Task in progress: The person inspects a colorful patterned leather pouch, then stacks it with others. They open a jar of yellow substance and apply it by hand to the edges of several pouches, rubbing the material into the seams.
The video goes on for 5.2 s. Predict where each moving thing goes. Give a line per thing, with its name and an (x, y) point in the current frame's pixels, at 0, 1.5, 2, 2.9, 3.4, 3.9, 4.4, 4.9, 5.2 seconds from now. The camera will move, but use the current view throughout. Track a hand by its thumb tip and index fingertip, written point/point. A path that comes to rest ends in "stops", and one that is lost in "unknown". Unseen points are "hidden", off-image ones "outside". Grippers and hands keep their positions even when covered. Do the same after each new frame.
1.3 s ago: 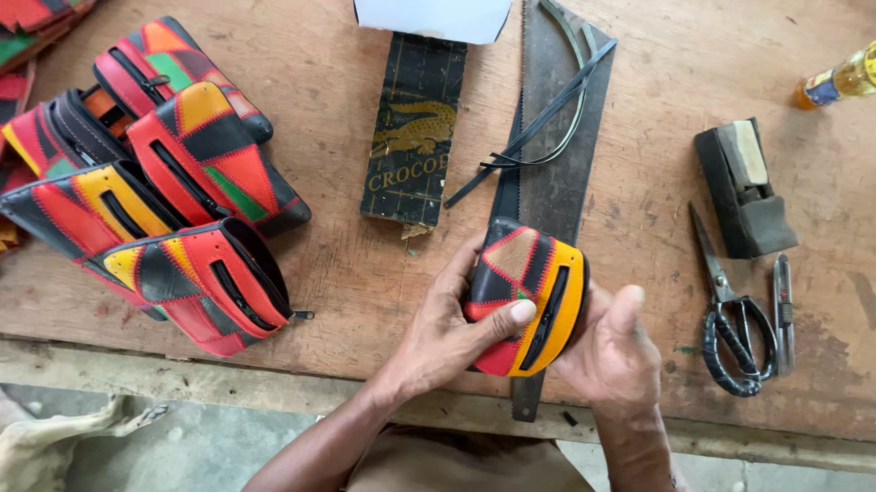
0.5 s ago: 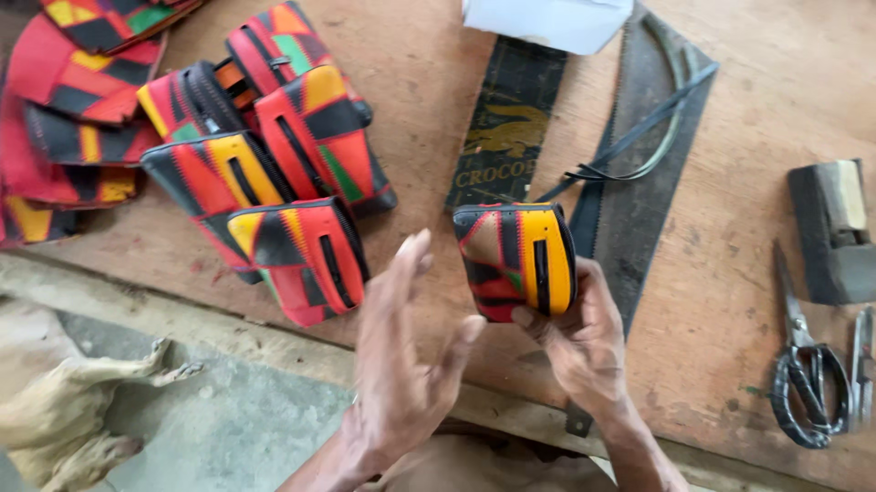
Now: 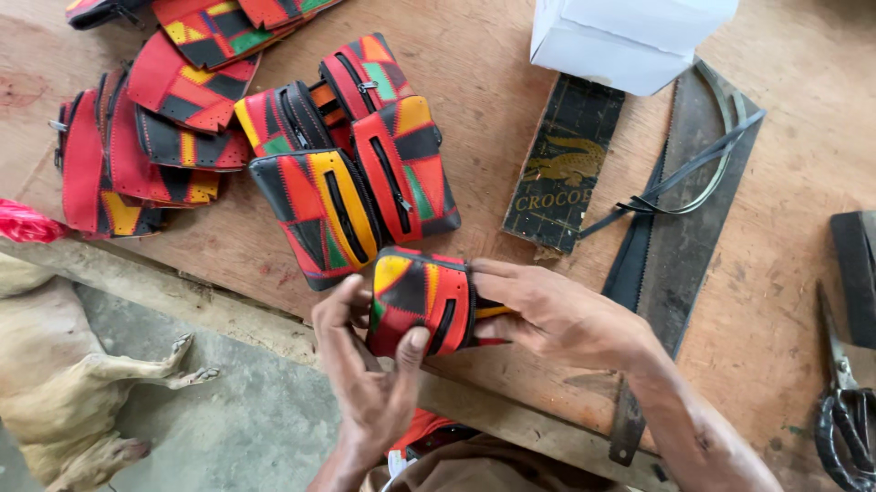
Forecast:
patchwork pouch with yellow zip band and tan patch: (482, 312) (450, 259) (476, 235) (491, 223) stops
patchwork pouch with red zip band and yellow corner: (418, 303) (382, 238) (395, 243) (405, 223) stops
patchwork pouch with yellow zip band and black corner: (315, 212) (364, 162) (384, 151) stops
patchwork pouch with red zip band and green stripe: (404, 169) (447, 146) (472, 136) stops
patchwork pouch with black zip band and green patch: (281, 123) (350, 64) (370, 60) stops
patchwork pouch with pink-red zip band and green square: (367, 75) (430, 46) (456, 55) stops
stack of flat patchwork pouches: (151, 150) (151, 150) (151, 150) (151, 150) (151, 150) (151, 150) (151, 150) (151, 150) (188, 143)
flat patchwork pouch with orange-red band and yellow corner: hidden hidden hidden hidden hidden outside (143, 103) hidden hidden
flat patchwork pouch with black band: (103, 10) (103, 10) (103, 10) (103, 10) outside outside (96, 3) (92, 34) (191, 103)
flat patchwork pouch with orange band: (287, 10) (287, 10) (287, 10) (287, 10) outside (321, 1) hidden hidden hidden
flat patchwork pouch with rust-red band: (219, 30) (219, 30) (219, 30) (219, 30) (219, 30) (220, 43) (223, 97) (227, 152) (229, 182)
left hand: (419, 328)/(349, 283) (365, 168)/(306, 66) (394, 277)/(337, 228) (197, 168)/(129, 117) outside outside outside outside (4, 92)/(61, 146)
right hand: (482, 338)/(450, 295) (452, 77)/(452, 72) (462, 270)/(474, 192) outside (261, 14)/outside (250, 25)/outside outside (49, 26)/(77, 2) (205, 105)/(199, 36)

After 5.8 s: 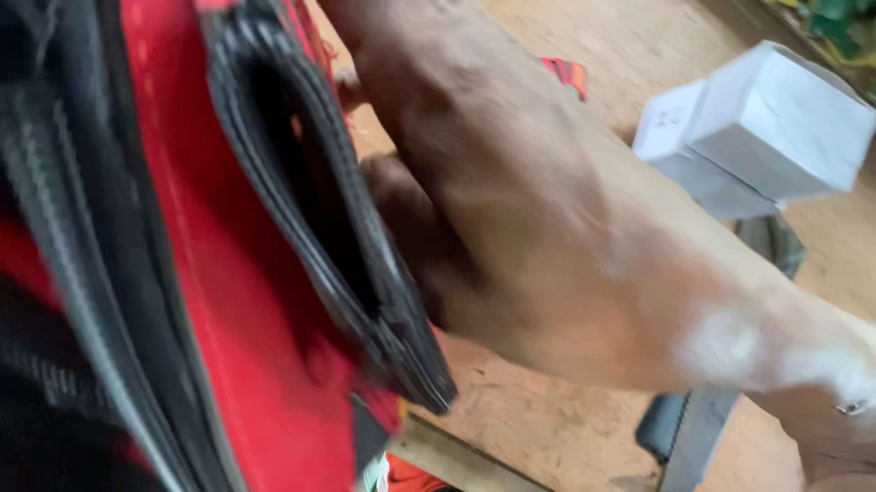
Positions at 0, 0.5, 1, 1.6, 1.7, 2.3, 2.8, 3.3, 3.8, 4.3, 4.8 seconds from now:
patchwork pouch with yellow zip band and tan patch: (564, 302) (564, 302) (564, 302) (564, 302) (564, 302) (424, 225) (420, 249) stops
patchwork pouch with red zip band and yellow corner: (493, 291) (493, 291) (493, 291) (493, 291) (493, 291) (328, 249) (294, 248) stops
patchwork pouch with yellow zip band and black corner: (473, 209) (473, 209) (473, 209) (473, 209) (473, 209) (335, 151) (327, 151) stops
patchwork pouch with red zip band and green stripe: (557, 215) (557, 215) (557, 215) (557, 215) (557, 215) (411, 166) (407, 155) stops
patchwork pouch with black zip band and green patch: (471, 114) (471, 114) (471, 114) (471, 114) (471, 114) (332, 72) (403, 58) stops
patchwork pouch with pink-red zip band and green square: (548, 129) (548, 129) (548, 129) (548, 129) (548, 129) (398, 65) (365, 43) stops
stack of flat patchwork pouches: (205, 273) (657, 449) (580, 402) (595, 418) (588, 401) (588, 401) (588, 401) (588, 401) (536, 361) (526, 375) (544, 382)
flat patchwork pouch with orange-red band and yellow corner: hidden hidden outside outside (601, 464) stops
flat patchwork pouch with orange band: hidden hidden (565, 327) (574, 332) (569, 327) (569, 327) (569, 327) (569, 327) (486, 270) (484, 282) (515, 290)
left hand: (376, 351)/(295, 281) outside/(617, 443) outside/(629, 416) outside/(632, 411) outside/(647, 411) (470, 218)/(435, 187) (542, 280)/(500, 218) (723, 465)/(737, 382) (785, 411)/(777, 328) (744, 392)/(745, 346) (757, 391)/(750, 340)
right hand: (463, 233)/(459, 71) outside/(838, 453) (762, 410)/(731, 355) (753, 381)/(748, 325) (731, 344)/(735, 282) (417, 110)/(433, 50) (718, 253)/(696, 209) (759, 388)/(790, 358) (734, 373)/(735, 345) (696, 379)/(713, 337) (730, 371)/(744, 334)

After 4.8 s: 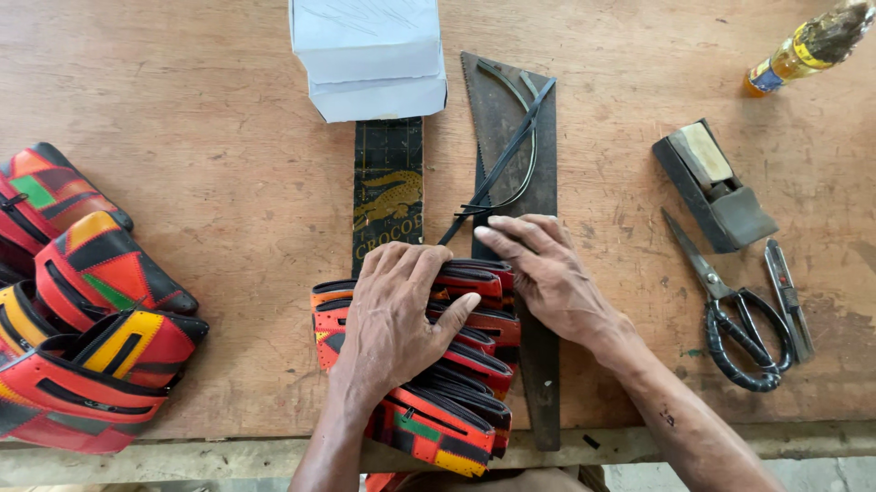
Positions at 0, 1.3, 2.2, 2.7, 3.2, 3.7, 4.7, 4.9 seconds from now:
patchwork pouch with yellow zip band and tan patch: (145, 350) (145, 350) (145, 350) (145, 350) (141, 340) (115, 372) stops
patchwork pouch with red zip band and yellow corner: (75, 403) (75, 403) (75, 403) (75, 403) (42, 407) (1, 407) stops
patchwork pouch with yellow zip band and black corner: (25, 321) (25, 321) (25, 321) (25, 321) outside outside stops
patchwork pouch with red zip band and green stripe: (107, 273) (107, 273) (107, 273) (107, 273) (87, 272) (78, 283) stops
stack of flat patchwork pouches: (418, 355) (424, 352) (423, 342) (414, 326) (309, 225) (244, 240) stops
flat patchwork pouch with orange-red band and yellow corner: (435, 435) (418, 442) (431, 424) (413, 407) (306, 301) (262, 308) stops
flat patchwork pouch with black band: hidden (421, 377) (428, 383) (402, 377) (293, 259) (257, 261) stops
flat patchwork pouch with orange band: (342, 294) (386, 285) (398, 291) (383, 286) (264, 172) (233, 174) stops
left hand: (475, 297)/(446, 251) (395, 466)/(357, 321) (425, 410)/(307, 305) (396, 400)/(283, 281) (188, 340)/(125, 307) (248, 354)/(227, 328) (400, 301)/(378, 312) (404, 297)/(377, 308)
right hand: (508, 268)/(483, 231) (475, 454)/(473, 417) (462, 421)/(517, 268) (421, 398)/(464, 256) (304, 285)/(304, 160) (314, 295)/(315, 189) (506, 198)/(511, 193) (507, 196)/(512, 191)

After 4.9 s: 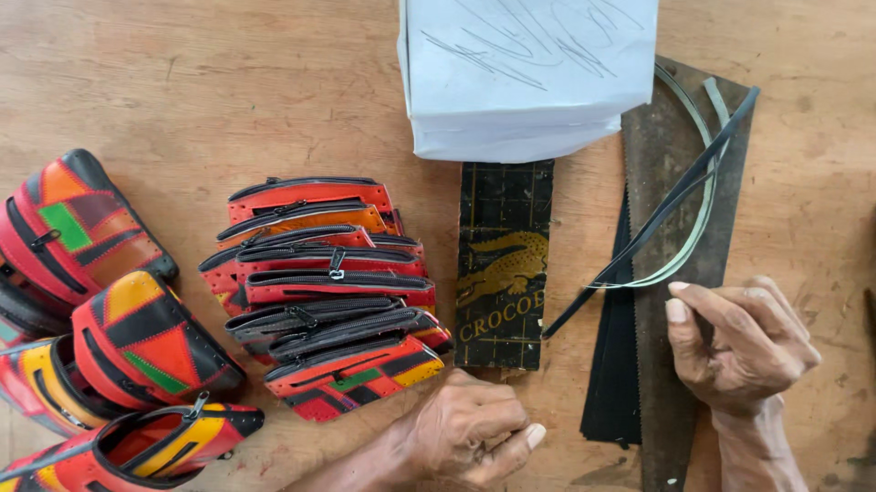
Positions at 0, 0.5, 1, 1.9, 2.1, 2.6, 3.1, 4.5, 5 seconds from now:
glass jar of yellow glue: outside outside outside (805, 479) (798, 485) outside outside (683, 452) (683, 452)
handsaw blade: (680, 246) (680, 246) (680, 246) (680, 246) (687, 295) (707, 285) (726, 340) stops
bunch of thin leather strips: (680, 191) (680, 191) (680, 191) (680, 191) (702, 241) (718, 218) (759, 250) stops
stacked white cardboard boxes: (524, 72) (524, 72) (524, 72) (524, 72) (524, 72) (524, 72) (524, 72) (541, 130) (545, 78)
long black box with crocodile logo: (502, 264) (502, 264) (502, 264) (502, 264) (502, 264) (502, 264) (522, 319) (485, 452) (492, 429)
left hand: (542, 434)/(506, 440) (575, 442)/(583, 409) (579, 444)/(595, 435) (673, 427)/(655, 331) (689, 424)/(725, 369) (693, 303)/(761, 258) (573, 404)/(560, 322) (471, 237)/(384, 101) (492, 183)/(425, 13)
right hand: (681, 297)/(689, 289) (852, 315)/outside outside outside outside outside outside (495, 313)/(626, 258) (508, 279)/(648, 208)

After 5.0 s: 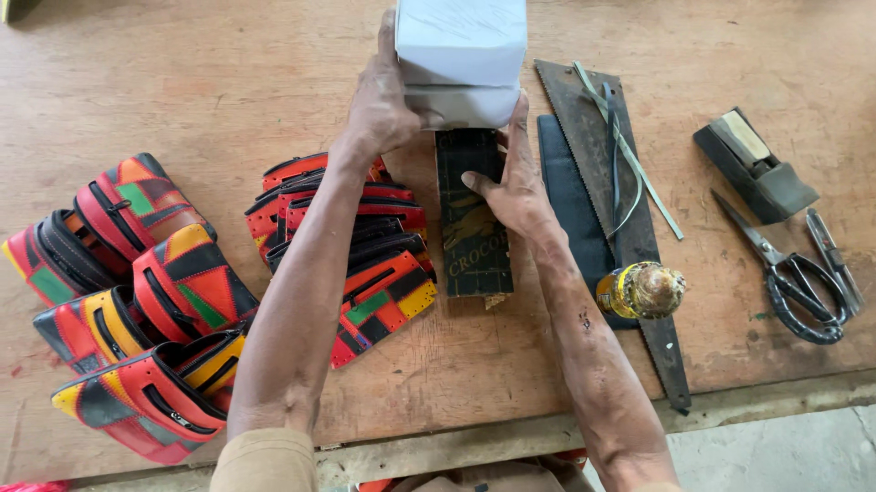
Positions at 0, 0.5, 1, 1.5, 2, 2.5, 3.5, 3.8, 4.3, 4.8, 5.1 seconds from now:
glass jar of yellow glue: (620, 291) (620, 291) (620, 291) (620, 291) (620, 291) (620, 291) (624, 306) (623, 307) (577, 349) (573, 427) (568, 335)
glue-crusted yellow jar lid: (653, 290) (653, 290) (653, 290) (653, 290) (653, 290) (653, 290) (654, 308) (658, 305) (608, 347) (839, 333) (681, 293)
stacked white cardboard boxes: (460, 60) (465, 62) (470, 28) (473, 104) stops
long black box with crocodile logo: (472, 215) (488, 187) (488, 187) (488, 187) (477, 218) (475, 270) (483, 256) (484, 238) (491, 232) stops
left hand: (442, 126)/(388, 9) (443, 54)/(419, 35) outside (462, 69)/(420, 4) (424, 308)/(405, 248) (410, 317)/(387, 252) (502, 340)/(499, 296) (499, 329)/(497, 284) (542, 381)/(524, 303) (586, 480)/(591, 423) (575, 360)/(581, 306)
right hand: (465, 180)/(533, 97) (517, 65)/(518, 53) (545, 8)/outside (494, 106)/(549, 70) (439, 248)/(464, 177) (442, 300)/(468, 226) (630, 341)/(676, 279) (623, 325)/(671, 268) (552, 364)/(606, 324) (774, 375)/(749, 292) (653, 311)/(686, 256)

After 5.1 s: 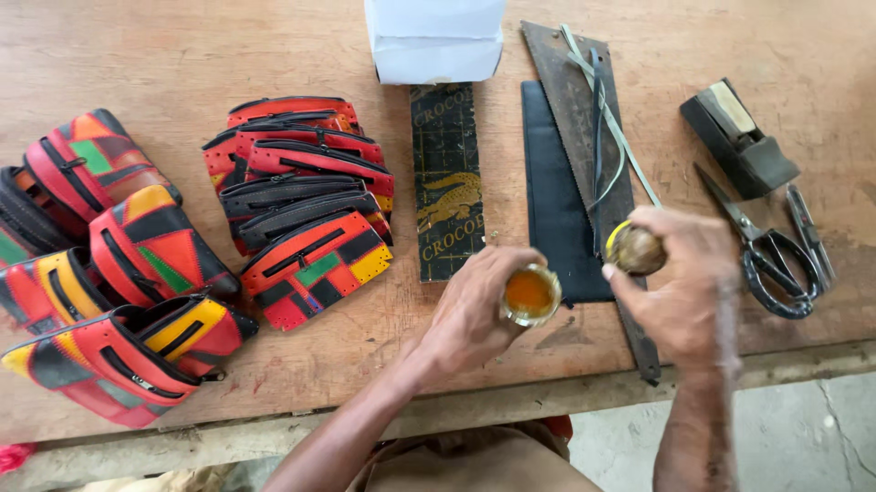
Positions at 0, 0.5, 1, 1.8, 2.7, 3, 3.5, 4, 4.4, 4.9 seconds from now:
flat patchwork pouch with orange-red band and yellow corner: (316, 269) (316, 269) (324, 268) (428, 319) (415, 322) (426, 309) (426, 301) (436, 293) stops
glass jar of yellow glue: (527, 294) (536, 264) (541, 231) (521, 241) stops
glue-crusted yellow jar lid: (637, 247) (610, 273) stops
left hand: (533, 320)/(541, 264) (489, 280)/(480, 207) (349, 275)/(319, 222) (454, 332)/(399, 242) (440, 311)/(416, 249) (448, 302)/(419, 235) (448, 291)/(429, 243) (453, 298)/(431, 251) (450, 299)/(429, 248) (446, 296)/(426, 245)
right hand: (614, 272)/(649, 215) (582, 306)/(666, 215) (528, 257)/(580, 182) (469, 313)/(463, 288) (529, 294)/(541, 204) (529, 294)/(527, 242) (555, 309)/(557, 266) (492, 353)/(493, 273) (477, 353)/(467, 275) (482, 343)/(476, 266)

